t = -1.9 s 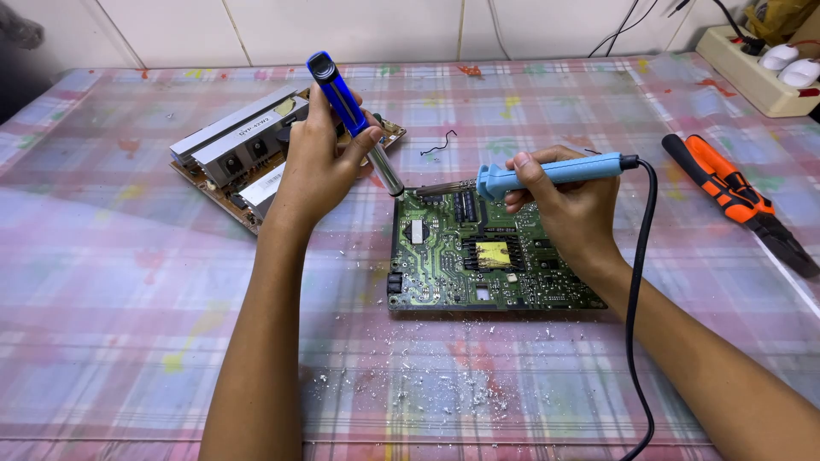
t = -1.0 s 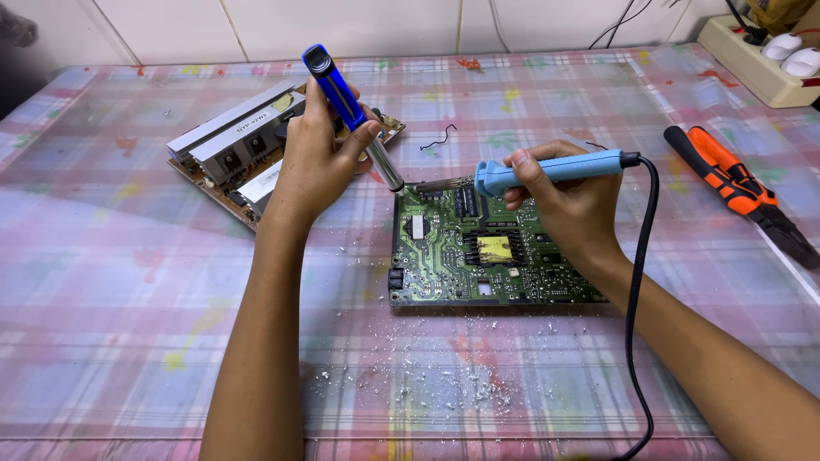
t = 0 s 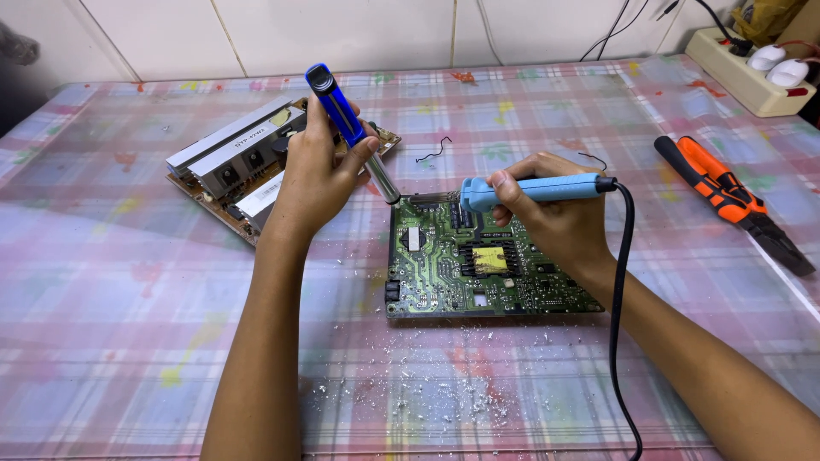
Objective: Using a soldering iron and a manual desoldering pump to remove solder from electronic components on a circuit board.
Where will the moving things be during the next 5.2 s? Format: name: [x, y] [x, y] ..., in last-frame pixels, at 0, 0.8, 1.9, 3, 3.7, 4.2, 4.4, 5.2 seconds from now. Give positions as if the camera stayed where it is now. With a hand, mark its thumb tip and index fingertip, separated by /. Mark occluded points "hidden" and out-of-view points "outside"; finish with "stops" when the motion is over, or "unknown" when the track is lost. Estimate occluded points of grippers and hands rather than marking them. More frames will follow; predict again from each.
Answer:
light blue soldering iron: [512, 191] [513, 191] [512, 197] [490, 231] [467, 268] [464, 276] [475, 262] [488, 233]
blue and silver desoldering pump: [356, 136] [353, 128] [338, 139] [351, 140] [355, 137] [360, 135] stops
left hand: [373, 133]/[350, 112] [377, 124]/[345, 112] [349, 127]/[327, 126] [370, 124]/[340, 107] [379, 127]/[348, 111] [382, 132]/[355, 106] [387, 133]/[357, 106] [385, 133]/[362, 109]
right hand: [493, 170]/[492, 192] [493, 178]/[499, 191] [491, 180]/[491, 195] [470, 217]/[473, 222] [446, 261]/[448, 263] [440, 267]/[447, 262] [447, 252]/[455, 248] [468, 216]/[470, 225]

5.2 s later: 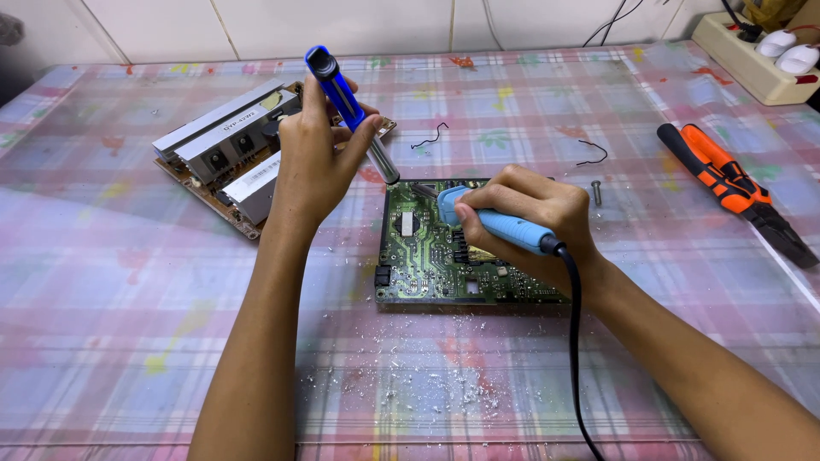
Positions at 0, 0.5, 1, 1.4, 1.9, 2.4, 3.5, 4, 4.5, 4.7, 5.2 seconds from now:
light blue soldering iron: [483, 219] [492, 198] [503, 191] [523, 164] [531, 161] [536, 157] [506, 181] [503, 184] [505, 183] [509, 184] [515, 182]
blue and silver desoldering pump: [355, 118] [349, 118] [344, 119] [348, 119] [347, 119] [352, 119] [344, 120] stops
left hand: [377, 115]/[353, 89] [371, 110]/[347, 91] [366, 109]/[339, 93] [368, 111]/[342, 93] [367, 112]/[340, 92] [372, 120]/[354, 98] [364, 114]/[342, 96] [355, 110]/[335, 88] [361, 112]/[341, 90] stops
right hand: [462, 201]/[464, 210] [470, 182]/[476, 196] [482, 174]/[481, 187] [514, 141]/[509, 165] [523, 140]/[524, 161] [528, 134]/[524, 156] [492, 163]/[487, 177] [488, 166]/[487, 183] [490, 163]/[491, 184] [495, 165]/[492, 181] [499, 160]/[496, 180]

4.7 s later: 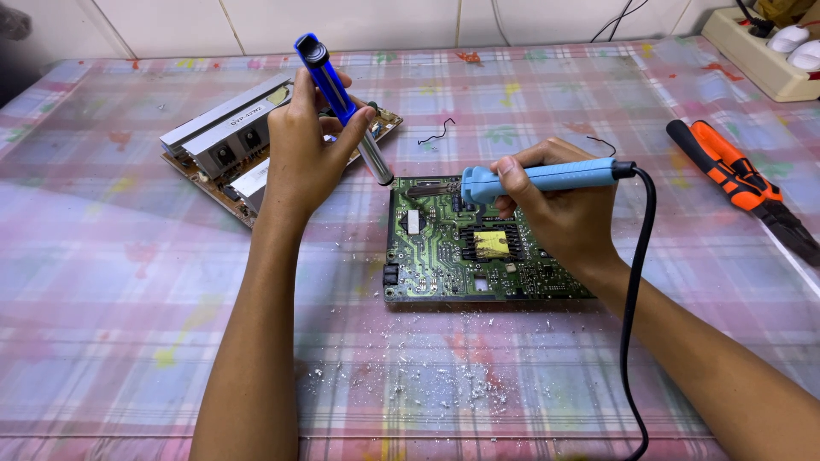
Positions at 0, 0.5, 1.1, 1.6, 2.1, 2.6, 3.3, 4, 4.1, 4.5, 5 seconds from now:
light blue soldering iron: [518, 181] [523, 178] [528, 176] [516, 155] [411, 89] [394, 82] [444, 106] [513, 179] [514, 181] [507, 198] [558, 153]
blue and silver desoldering pump: [347, 113] [346, 113] [346, 113] [341, 113] [268, 101] [253, 107] [268, 82] [343, 108] [350, 113] [360, 115] [346, 112]
left hand: [368, 107]/[347, 87] [368, 107]/[347, 87] [370, 108]/[346, 88] [362, 107]/[339, 85] [255, 58]/[252, 43] [179, 52]/[260, 121] [254, 55]/[225, 62] [366, 98]/[332, 66] [375, 105]/[344, 75] [384, 109]/[358, 80] [369, 111]/[348, 74]
right hand: [503, 161]/[500, 178] [508, 155]/[504, 177] [508, 154]/[507, 176] [490, 136]/[498, 161] [389, 110]/[407, 120] [372, 103]/[389, 112] [413, 108]/[431, 111] [479, 167]/[495, 182] [482, 172]/[499, 187] [476, 187]/[495, 199] [532, 128]/[546, 159]

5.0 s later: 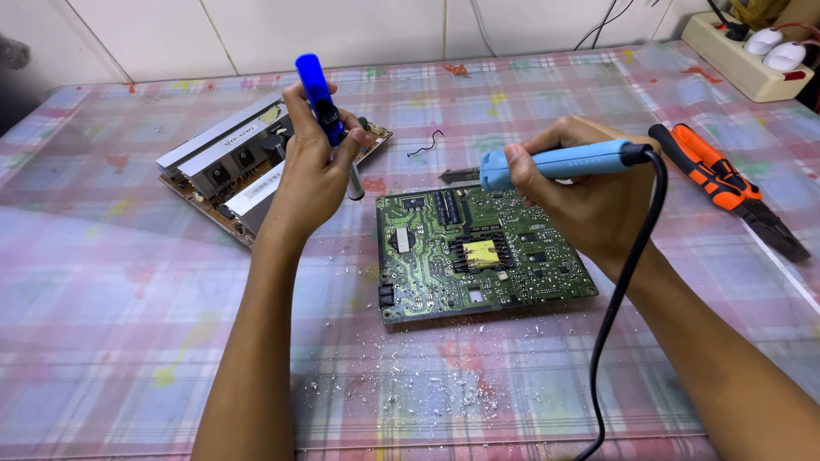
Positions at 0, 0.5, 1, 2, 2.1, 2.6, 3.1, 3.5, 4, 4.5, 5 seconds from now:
light blue soldering iron: [536, 165] [547, 150] [574, 137] [588, 128] [587, 129] [569, 151] [505, 203] [500, 210] [497, 214] [458, 172] [444, 156]
blue and silver desoldering pump: [334, 132] [349, 144] [353, 143] [348, 141] [346, 140] [335, 135] [311, 135] [323, 143] [329, 144] stops
left hand: [357, 129]/[335, 96] [373, 140]/[352, 101] [379, 140]/[356, 110] [371, 136]/[349, 108] [368, 134]/[347, 101] [362, 130]/[332, 98] [329, 124]/[298, 103] [341, 129]/[315, 113] [351, 134]/[325, 118] [348, 147]/[317, 127] [348, 147]/[316, 114]
right hand: [510, 143]/[526, 171] [522, 125]/[530, 143] [546, 108]/[556, 139] [565, 102]/[579, 132] [564, 103]/[576, 130] [539, 123]/[551, 153] [481, 182]/[497, 209] [475, 190]/[493, 213] [473, 192]/[493, 218] [422, 166]/[444, 187] [407, 149]/[436, 169]

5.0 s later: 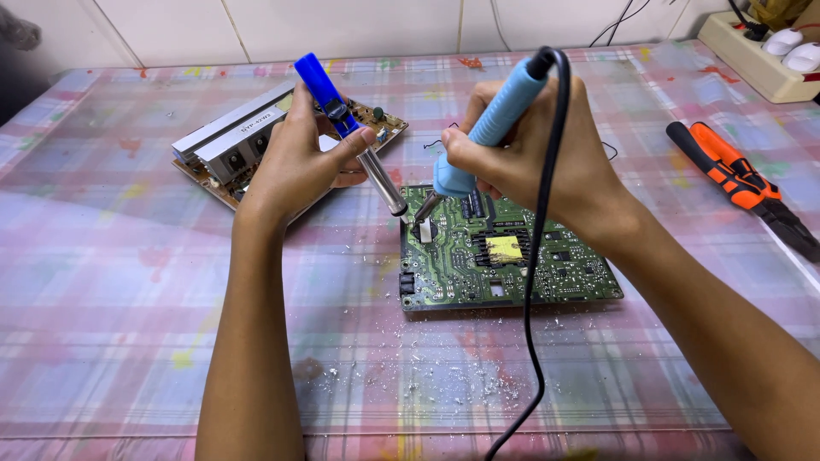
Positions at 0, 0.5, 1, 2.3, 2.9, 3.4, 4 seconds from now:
light blue soldering iron: [478, 143] [549, 205] [533, 214] [589, 187] [583, 229] [584, 231] [576, 252]
blue and silver desoldering pump: [354, 137] [355, 135] [355, 136] [416, 123] [428, 132] stops
left hand: [374, 134]/[342, 100] [375, 137]/[343, 110] [376, 137]/[343, 112] [440, 125]/[402, 99] [450, 133]/[415, 107] stops
right hand: [440, 135]/[469, 157] [519, 213]/[524, 209] [504, 204]/[512, 213] [559, 167]/[572, 179] [555, 209]/[567, 217] [564, 211]/[571, 219] [554, 233]/[563, 240]

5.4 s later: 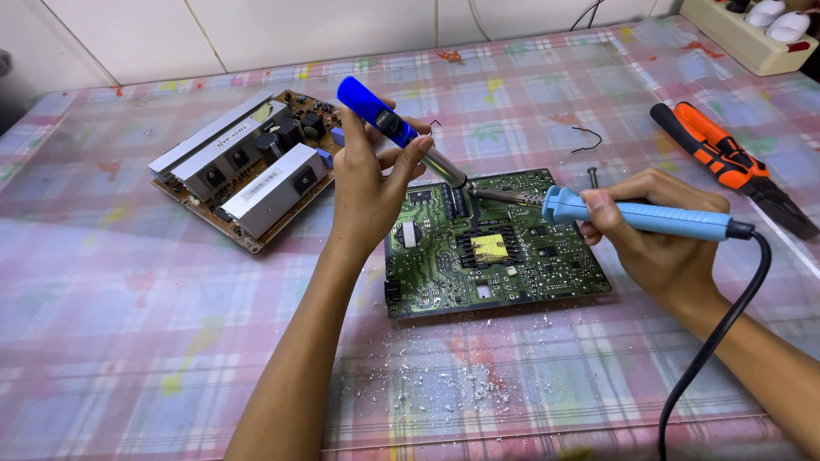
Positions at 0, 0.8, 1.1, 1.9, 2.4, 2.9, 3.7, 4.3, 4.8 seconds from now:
light blue soldering iron: [607, 214] [599, 232] [597, 230] [604, 229] [600, 231] [602, 227] [604, 223] stops
blue and silver desoldering pump: [407, 137] [410, 141] [414, 141] [411, 141] [410, 140] [344, 164] [340, 263] [344, 256] [344, 256]
left hand: [427, 139]/[391, 116] [431, 143]/[394, 121] [432, 144]/[400, 122] [431, 143]/[396, 122] [431, 143]/[396, 120] [367, 151]/[342, 136] [400, 209]/[369, 192] unknown
right hand: [590, 188]/[590, 209] [576, 207]/[583, 226] [575, 207]/[584, 225] [586, 207]/[589, 225] [583, 207]/[584, 224] [583, 205]/[588, 227] [588, 199]/[590, 222] stops

